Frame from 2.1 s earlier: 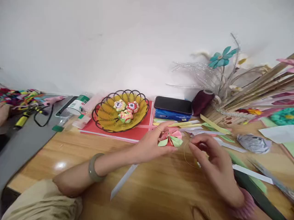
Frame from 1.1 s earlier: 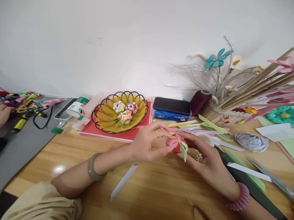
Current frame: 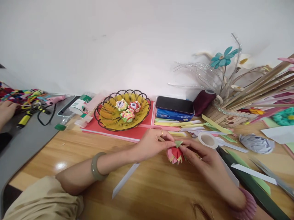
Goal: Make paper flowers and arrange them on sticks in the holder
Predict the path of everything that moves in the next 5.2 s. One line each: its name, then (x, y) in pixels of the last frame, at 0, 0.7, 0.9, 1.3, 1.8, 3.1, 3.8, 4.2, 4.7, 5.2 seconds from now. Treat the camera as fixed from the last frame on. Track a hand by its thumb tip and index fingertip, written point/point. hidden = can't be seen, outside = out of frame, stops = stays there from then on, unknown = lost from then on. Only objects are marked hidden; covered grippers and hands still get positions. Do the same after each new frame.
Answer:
pink, red and green paper flower with wire: (175, 153) (179, 164) (179, 162) (176, 163) (175, 163) (171, 145) (172, 146) (174, 150) (176, 153) (182, 147)
left hand: (181, 144)/(176, 146) (184, 150)/(176, 149) (182, 149)/(176, 148) (183, 153)/(175, 149) (180, 149)/(174, 146) (179, 159)/(177, 138) (172, 152)/(179, 136) (175, 156)/(180, 141) (182, 168)/(182, 143) (180, 142)/(189, 149)
right hand: (180, 146)/(174, 143) (180, 148)/(182, 149) (179, 147)/(181, 150) (177, 149)/(182, 152) (181, 151)/(182, 156) (178, 150)/(179, 158) (191, 157)/(186, 155) (187, 156)/(178, 148) (182, 159)/(179, 154) (178, 155)/(180, 130)

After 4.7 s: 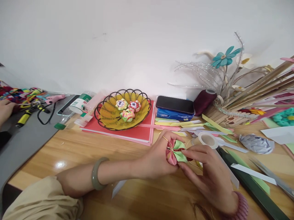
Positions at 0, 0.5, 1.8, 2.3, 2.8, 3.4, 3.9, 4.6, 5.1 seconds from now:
pink, red and green paper flower with wire: (176, 153) (183, 147) (182, 148) (183, 152) (183, 147) (181, 149) (176, 143) (178, 144) (179, 147)
left hand: (182, 168)/(183, 143) (181, 142)/(189, 149) (187, 167)/(192, 138) (184, 163)/(194, 143) (184, 165)/(184, 134) (193, 187)/(186, 129) (187, 155)/(181, 127) (186, 165)/(189, 132) (189, 166)/(196, 139)
right hand: (182, 159)/(180, 154) (178, 155)/(180, 130) (180, 159)/(182, 136) (185, 162)/(184, 140) (178, 160)/(187, 136) (177, 157)/(180, 135) (176, 158)/(190, 127) (185, 149)/(183, 138) (185, 151)/(182, 140)

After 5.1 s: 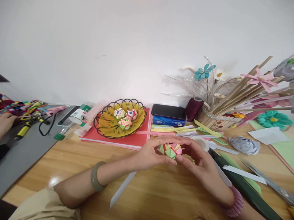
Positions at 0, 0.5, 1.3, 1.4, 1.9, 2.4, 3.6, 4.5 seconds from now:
pink, red and green paper flower with wire: (171, 150) (171, 148) (161, 155) (160, 155) (164, 152) (176, 133) (183, 133) (178, 133)
left hand: (180, 167)/(185, 142) (175, 161)/(174, 138) (160, 170)/(158, 144) (164, 170)/(166, 148) (164, 138)/(170, 147) (170, 117)/(184, 125) (181, 129)/(171, 111) (129, 130)/(126, 114)
right hand: (177, 154)/(174, 144) (175, 158)/(175, 145) (161, 163)/(162, 147) (159, 161)/(158, 149) (167, 158)/(159, 146) (195, 135)/(190, 131) (188, 136)/(181, 124) (183, 131)/(176, 127)

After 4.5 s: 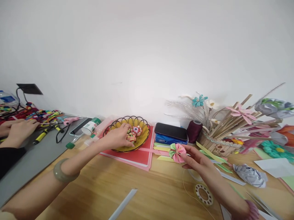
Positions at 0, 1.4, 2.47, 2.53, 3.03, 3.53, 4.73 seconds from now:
pink, red and green paper flower with wire: (177, 153) (178, 152) (177, 153) (178, 153) (178, 153) hidden (180, 146)
small green and pink paper flower: (131, 137) (131, 137) (127, 137) (128, 136) (130, 131) (121, 133) (121, 133)
left hand: (133, 145)/(131, 130) (122, 123)/(127, 122) (128, 143)/(126, 131) (128, 142)/(128, 130) (128, 136)/(129, 122) (167, 136)/(190, 160) (175, 132)/(186, 140)

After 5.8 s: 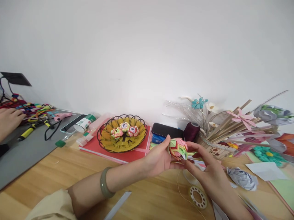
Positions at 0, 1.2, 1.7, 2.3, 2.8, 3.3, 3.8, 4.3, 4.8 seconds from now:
pink, red and green paper flower with wire: (178, 149) (172, 152) (165, 143) (157, 130) (158, 133) (164, 146) (170, 144) (177, 154) (175, 167)
small green and pink paper flower: (117, 133) (117, 133) (117, 133) (117, 133) (117, 133) (117, 133) (117, 133) (117, 133) (122, 129)
left hand: (170, 134)/(185, 140) (176, 144)/(177, 150) (168, 135)/(170, 137) (158, 123)/(163, 124) (162, 126)/(165, 128) (168, 136)/(164, 148) (164, 130)/(176, 137) (185, 156)/(180, 146) (141, 124)/(142, 121)

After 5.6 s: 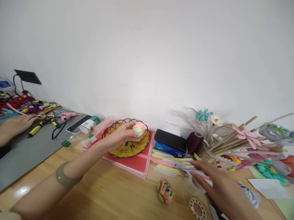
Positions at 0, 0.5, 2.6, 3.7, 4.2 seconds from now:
small green and pink paper flower: (139, 129) (172, 134) (187, 131) (186, 135) (187, 140)
thin wooden stick: hidden hidden hidden (202, 152) (204, 159)
left hand: (140, 133)/(142, 127) (166, 130)/(174, 132) (176, 125)/(190, 132) (183, 130)/(189, 135) (186, 132)/(190, 140)

